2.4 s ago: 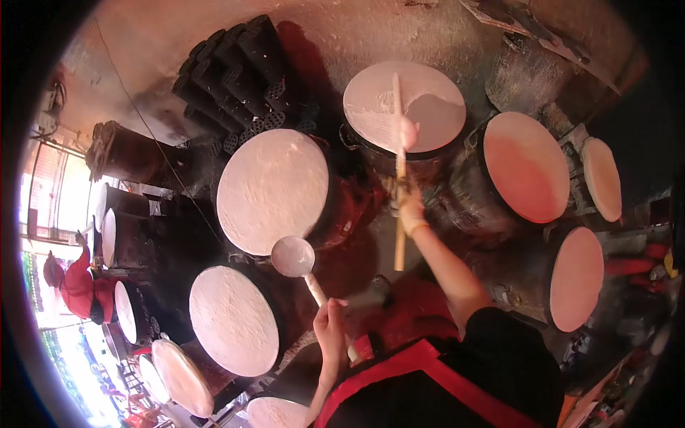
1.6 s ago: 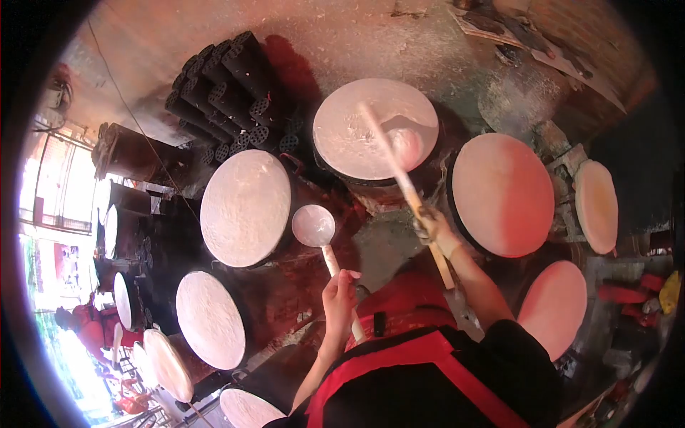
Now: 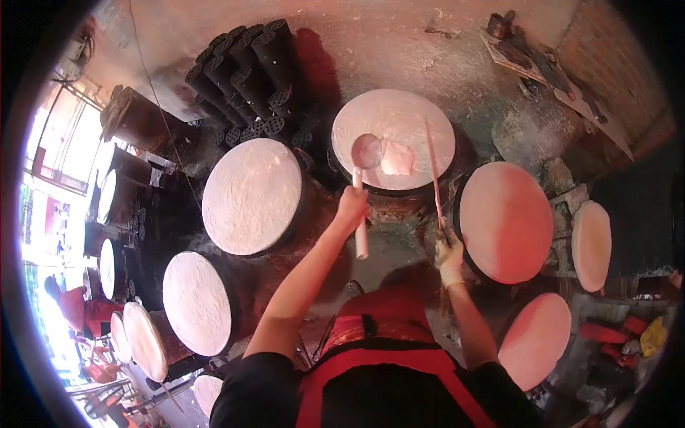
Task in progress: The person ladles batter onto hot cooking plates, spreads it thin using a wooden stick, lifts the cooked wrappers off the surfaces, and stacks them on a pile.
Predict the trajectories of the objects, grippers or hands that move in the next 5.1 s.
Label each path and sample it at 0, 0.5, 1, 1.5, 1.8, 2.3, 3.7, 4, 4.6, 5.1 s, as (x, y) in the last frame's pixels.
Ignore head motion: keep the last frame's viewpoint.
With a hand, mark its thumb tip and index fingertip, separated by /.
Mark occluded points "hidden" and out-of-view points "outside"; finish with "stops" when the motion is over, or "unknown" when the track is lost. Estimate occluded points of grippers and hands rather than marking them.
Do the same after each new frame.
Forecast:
metal ladle with pale handle: (361, 174) (362, 182) (270, 227) (251, 197) (223, 216) (246, 270) (455, 189) (487, 229) (501, 352) outside
long flat wooden stick: (439, 209) (443, 186) (402, 209) (301, 211) (284, 207) (325, 227) (613, 174) (666, 275) (594, 300) (347, 393)
thin round wrapper: (505, 223) (505, 223) (505, 223) (505, 223) (505, 223) (505, 223) (576, 209) (623, 239) (591, 245) (591, 245)
left hand: (367, 188)/(364, 194) (365, 199)/(363, 203) (282, 235)/(283, 240) (263, 204)/(260, 207) (226, 230)/(229, 231) (256, 285)/(253, 293) (449, 206)/(453, 207) (477, 246)/(481, 246) (488, 374)/(500, 364) outside
right hand: (431, 231)/(433, 218) (444, 199)/(440, 198) (415, 226)/(416, 212) (309, 223)/(310, 209) (304, 238)/(305, 224) (344, 271)/(348, 251) (612, 208)/(611, 208) (645, 278)/(641, 281) (598, 289)/(595, 289) (380, 405)/(377, 403)

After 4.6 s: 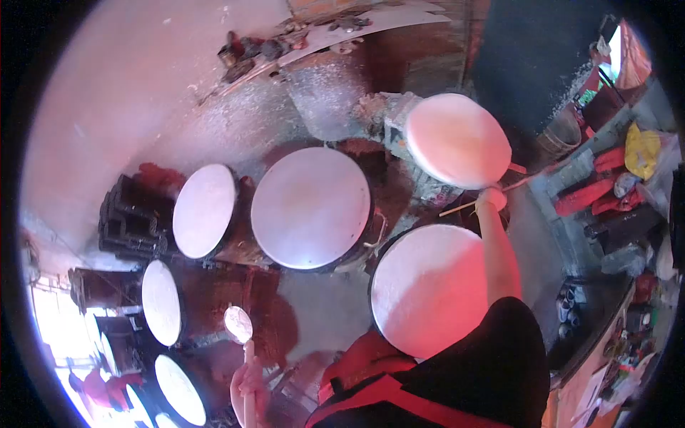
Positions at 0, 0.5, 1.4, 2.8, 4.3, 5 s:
metal ladle with pale handle: (246, 345) outside outside outside (197, 171) (197, 269)
long flat wooden stick: (498, 193) (242, 407) outside outside (324, 261) (309, 243)
left hand: (240, 365)/(251, 356) outside outside outside (210, 193)/(209, 202) (209, 293)/(209, 298)
right hand: (492, 178)/(489, 180) (275, 413)/(270, 410) outside outside (317, 267)/(328, 259) (299, 252)/(307, 241)

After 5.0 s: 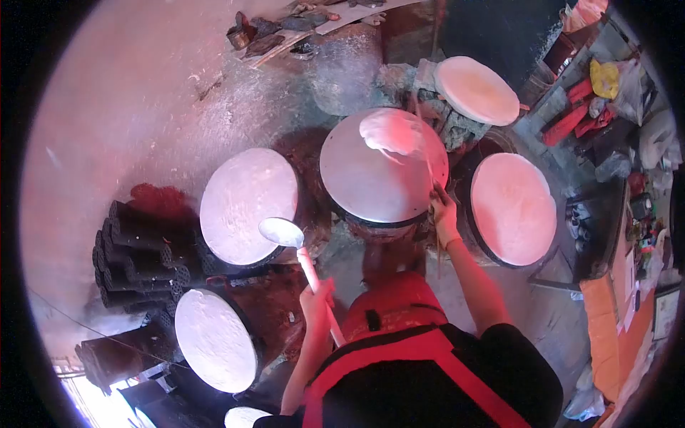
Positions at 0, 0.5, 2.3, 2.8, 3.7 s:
metal ladle with pale handle: (300, 253) (306, 274) (342, 296) (292, 377) (332, 344)
long flat wooden stick: (431, 177) (403, 175) (453, 220) (325, 210) (419, 228)
left hand: (329, 277)/(330, 284) (339, 282)/(344, 286) (371, 309)/(369, 307) (330, 384)/(321, 372) (367, 354)/(363, 347)
right hand: (426, 188)/(424, 178) (419, 186)/(413, 181) (502, 241)/(490, 240) (325, 213)/(328, 204) (424, 240)/(422, 229)

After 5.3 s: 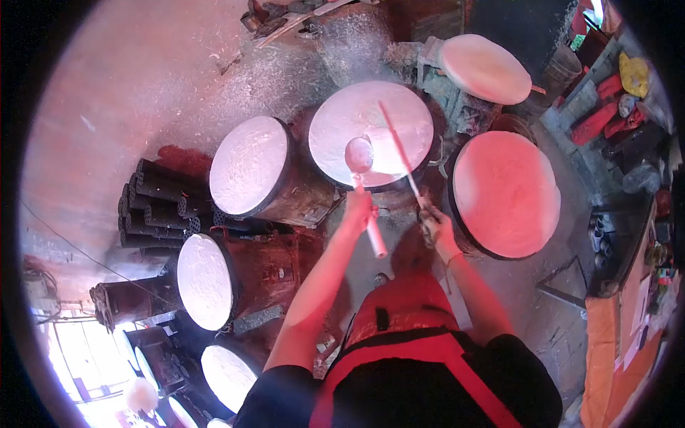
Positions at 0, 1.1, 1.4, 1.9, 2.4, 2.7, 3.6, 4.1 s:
metal ladle with pale handle: (360, 177) (358, 240) (430, 247) (466, 227) (423, 121) (394, 99) (581, 189) (558, 170)
long flat wooden stick: (415, 190) (511, 231) (552, 131) (537, 96) (468, 38) (458, 78) (598, 204) (572, 218)
thin round wrapper: (505, 194) (505, 194) (505, 194) (516, 184) (497, 17) (486, 63) (489, 69) (489, 69)
left hand: (369, 188)/(369, 192) (354, 253)/(363, 255) (421, 262)/(436, 262) (458, 245)/(473, 242) (418, 138)/(427, 139) (391, 112)/(402, 115) (579, 205)/(574, 199) (564, 181)/(561, 181)
right hand: (423, 210)/(421, 199) (515, 219)/(511, 205) (561, 153)/(562, 146) (557, 131)/(553, 129) (529, 32)/(523, 20) (485, 84)/(483, 74) (611, 235)/(609, 218) (570, 233)/(576, 218)

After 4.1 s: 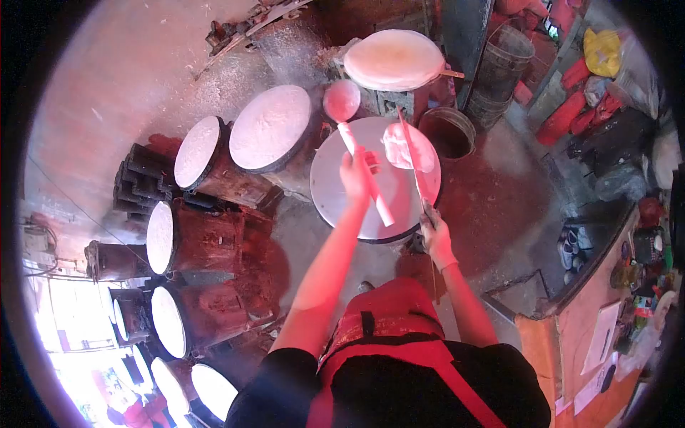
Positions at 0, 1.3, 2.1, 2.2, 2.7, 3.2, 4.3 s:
metal ladle with pale handle: (349, 134) (297, 299) (326, 321) (329, 325) (326, 305) (268, 335) (292, 337)
long flat wooden stick: (422, 195) (418, 194) (381, 180) (383, 173) (436, 182) (335, 243) (392, 254)
left hand: (359, 144)/(365, 146) (311, 301)/(321, 304) (344, 320)/(351, 320) (346, 325)/(354, 324) (337, 309)/(346, 310) (275, 344)/(287, 346) (304, 348)/(316, 349)
right hand: (420, 214)/(427, 195) (422, 202)/(420, 190) (427, 185)/(414, 181) (430, 179)/(417, 175) (454, 204)/(448, 193) (338, 270)/(340, 257) (402, 270)/(401, 263)

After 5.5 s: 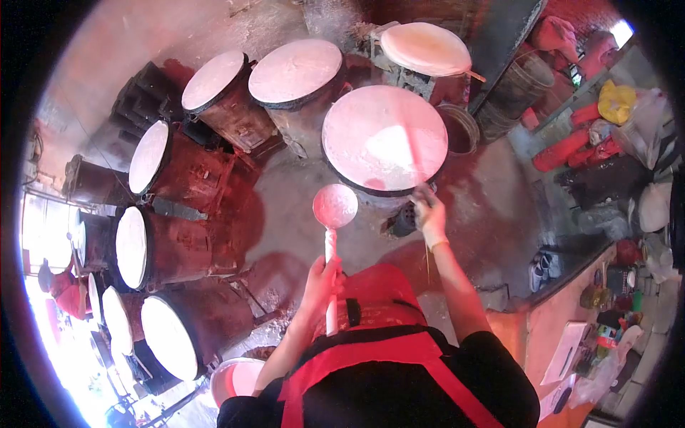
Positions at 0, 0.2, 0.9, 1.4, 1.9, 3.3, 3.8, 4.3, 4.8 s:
metal ladle with pale handle: (332, 231) (329, 229) (362, 170) (323, 184) (204, 258) (120, 303) (118, 307) (118, 332) (118, 354)
long flat wooden stick: (418, 187) (411, 186) (398, 192) (394, 192) (325, 191) (112, 299) (97, 299) (71, 281) (104, 291)
thin round wrapper: (131, 247) (131, 247) (131, 247) (131, 247) (131, 247) (126, 250) (120, 247) (102, 313) (122, 322)
left hand: (337, 257)/(339, 259) (333, 252)/(334, 254) (372, 186)/(370, 187) (327, 195)/(327, 199) (210, 259)/(211, 264) (120, 299)/(121, 295) (118, 303)/(119, 299) (118, 328)/(118, 325) (117, 350)/(119, 347)
right hand: (417, 196)/(418, 184) (409, 198)/(412, 188) (397, 214)/(400, 203) (403, 216)/(406, 204) (352, 222)/(348, 205) (110, 273)/(112, 271) (96, 273)/(97, 271) (74, 291)/(76, 288) (110, 299)/(111, 296)

